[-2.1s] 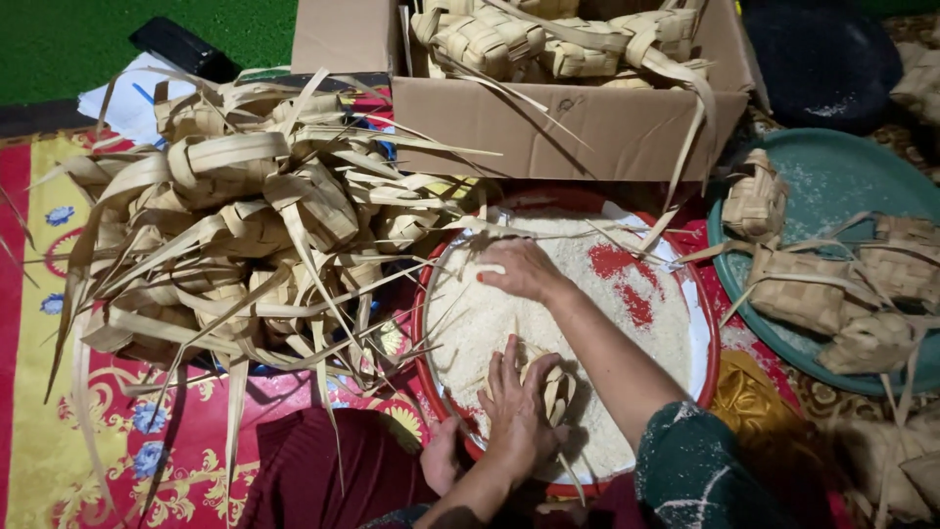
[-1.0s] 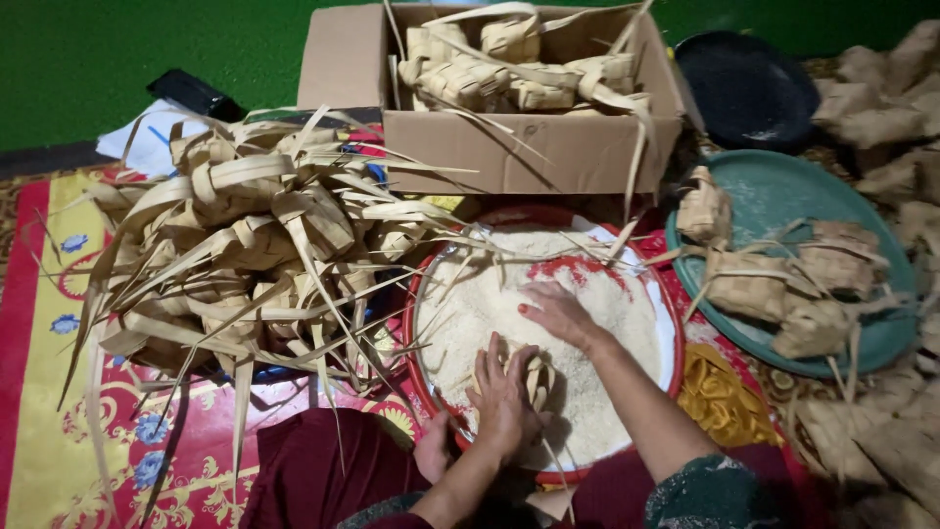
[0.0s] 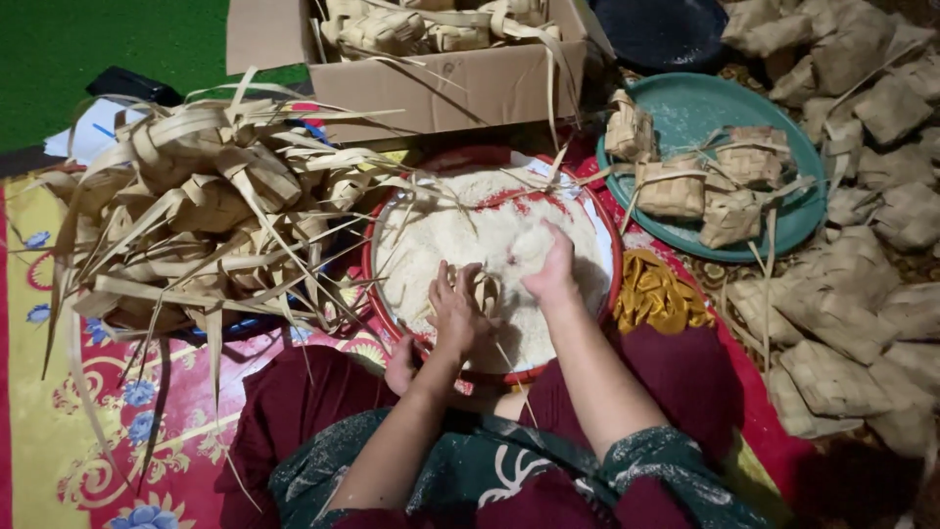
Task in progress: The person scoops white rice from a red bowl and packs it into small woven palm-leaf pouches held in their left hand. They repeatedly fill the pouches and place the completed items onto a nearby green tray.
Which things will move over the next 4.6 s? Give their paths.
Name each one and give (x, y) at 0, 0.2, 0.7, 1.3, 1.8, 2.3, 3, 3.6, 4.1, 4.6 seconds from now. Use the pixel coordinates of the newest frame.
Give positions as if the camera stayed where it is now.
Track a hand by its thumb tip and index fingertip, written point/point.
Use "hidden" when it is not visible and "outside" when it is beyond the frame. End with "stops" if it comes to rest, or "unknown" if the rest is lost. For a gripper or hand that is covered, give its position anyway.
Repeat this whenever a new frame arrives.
left hand: (501, 324)/(476, 270) (499, 321)/(476, 269) (500, 320)/(475, 266) (494, 317)/(471, 262) (497, 318)/(472, 264) (490, 316)/(468, 265) (497, 317)/(452, 251) (504, 323)/(449, 256) (506, 321)/(476, 266) (487, 311)/(464, 265)
right hand: (544, 225)/(530, 230) (545, 195)/(536, 202) (552, 231)/(549, 247) (557, 213)/(537, 217) (560, 183)/(524, 190) (532, 229)/(519, 233) (467, 267)/(471, 268) (447, 254)/(446, 257) (475, 259)/(480, 261) (479, 304)/(475, 285)

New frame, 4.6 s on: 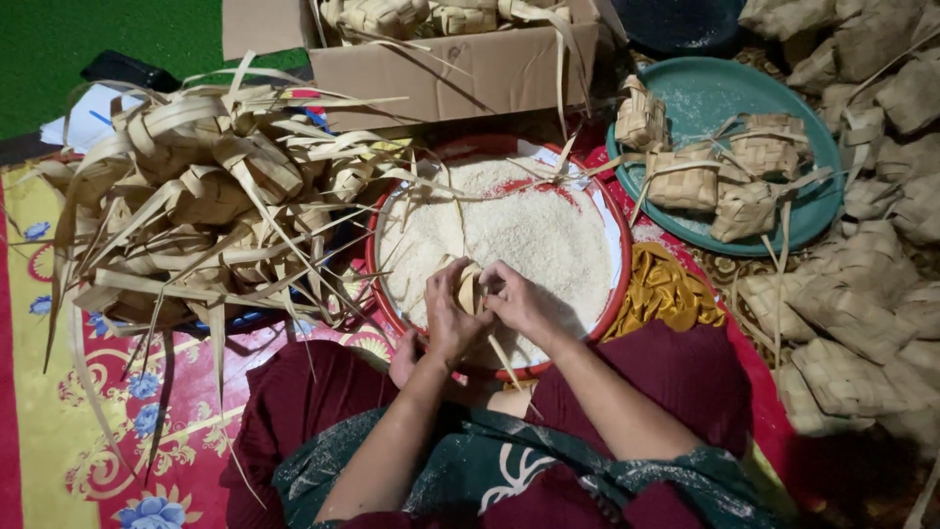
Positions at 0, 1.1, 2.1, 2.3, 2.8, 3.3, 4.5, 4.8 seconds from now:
left hand: (492, 307)/(468, 260) (505, 322)/(457, 245) (508, 319)/(489, 264) (506, 320)/(488, 263) stops
right hand: (484, 300)/(479, 281) (498, 311)/(507, 285) (531, 253)/(529, 259) (559, 223)/(543, 225) (552, 210)/(524, 224) (538, 238)/(523, 238) (542, 241)/(528, 243) (557, 203)/(542, 215)

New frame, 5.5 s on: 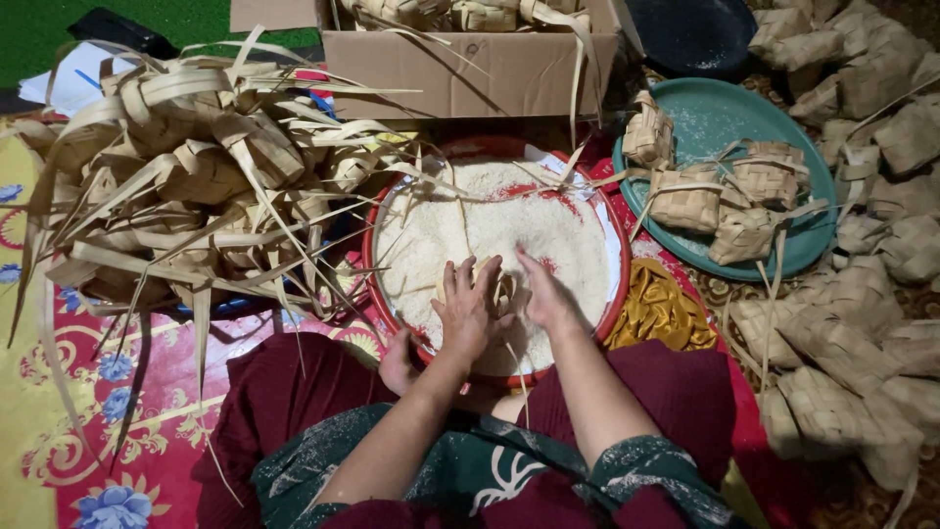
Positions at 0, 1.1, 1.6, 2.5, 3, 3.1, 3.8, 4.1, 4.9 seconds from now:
right hand: (521, 252)/(522, 255) (530, 262)/(544, 266) (556, 232)/(540, 230) (520, 257)/(530, 273) (568, 210)/(549, 225) (566, 210)/(546, 228) (546, 242)/(537, 247) (577, 210)/(555, 219) (520, 248)/(522, 255)

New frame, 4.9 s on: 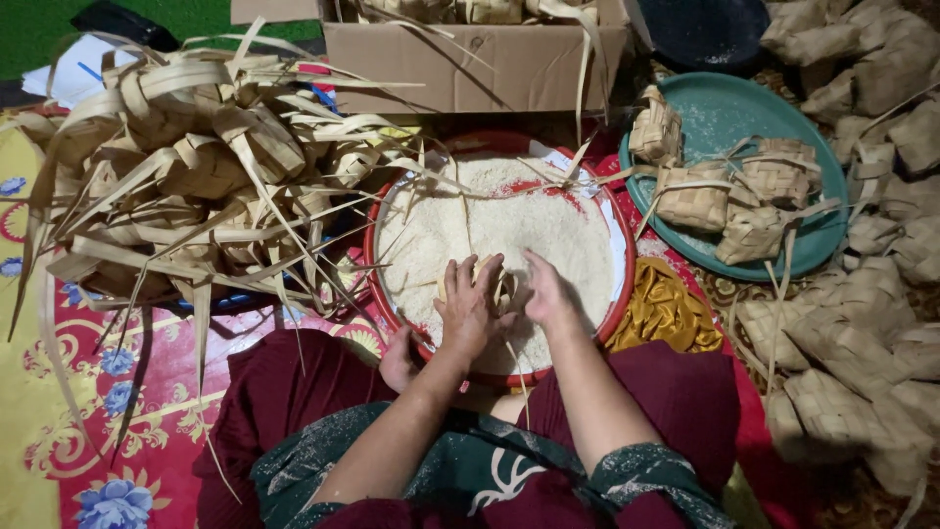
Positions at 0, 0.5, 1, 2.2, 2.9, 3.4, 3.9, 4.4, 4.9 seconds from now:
right hand: (524, 246)/(526, 253) (580, 206)/(563, 210) (548, 215)/(538, 220) (579, 202)/(553, 206) (557, 231)/(546, 228) (592, 192)/(561, 196) (518, 238)/(519, 248) (585, 190)/(564, 206) (531, 229)/(538, 233)

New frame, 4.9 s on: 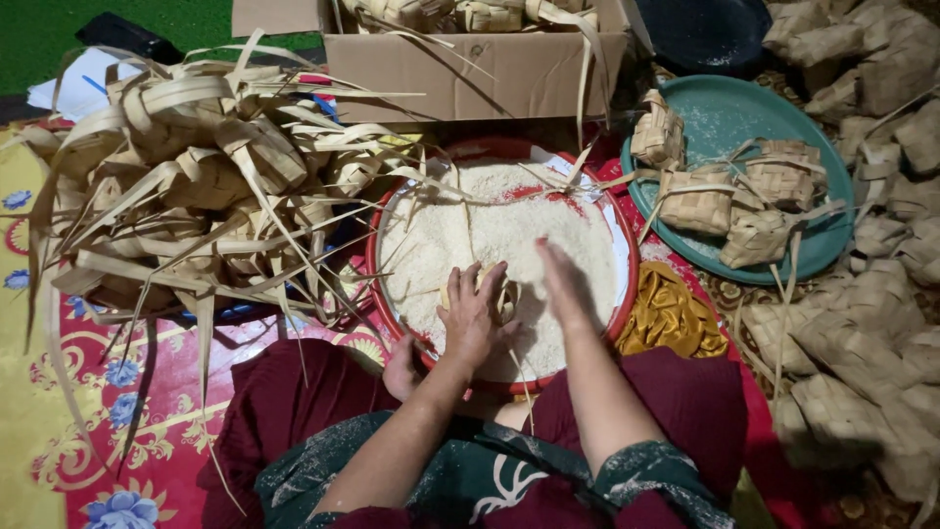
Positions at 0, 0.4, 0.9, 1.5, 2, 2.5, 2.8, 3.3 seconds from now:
right hand: (532, 242)/(539, 245) (554, 243)/(540, 246) (573, 212)/(545, 222) (541, 245)/(530, 251) (579, 215)/(558, 220) (519, 253)/(523, 250) (554, 247)/(540, 244) (593, 204)/(570, 213)

